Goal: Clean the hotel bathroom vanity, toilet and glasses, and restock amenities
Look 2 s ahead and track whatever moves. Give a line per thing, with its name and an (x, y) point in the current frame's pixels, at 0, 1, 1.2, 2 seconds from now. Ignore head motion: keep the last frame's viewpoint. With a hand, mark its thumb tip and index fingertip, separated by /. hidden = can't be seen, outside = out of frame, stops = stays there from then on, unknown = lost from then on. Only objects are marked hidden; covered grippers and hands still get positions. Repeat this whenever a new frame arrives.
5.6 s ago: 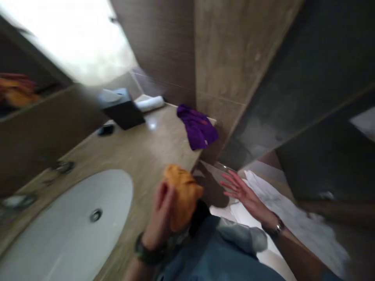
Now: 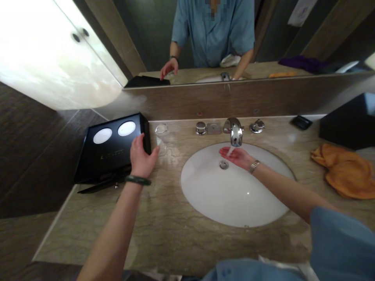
clear drinking glass: (162, 135) (154, 177) (147, 191) (125, 230)
left hand: (158, 147)/(143, 134) (170, 181)/(153, 167) unknown
right hand: (227, 147)/(220, 153) (216, 167)/(218, 169) (221, 156)/(220, 158) (239, 172)/(236, 176)

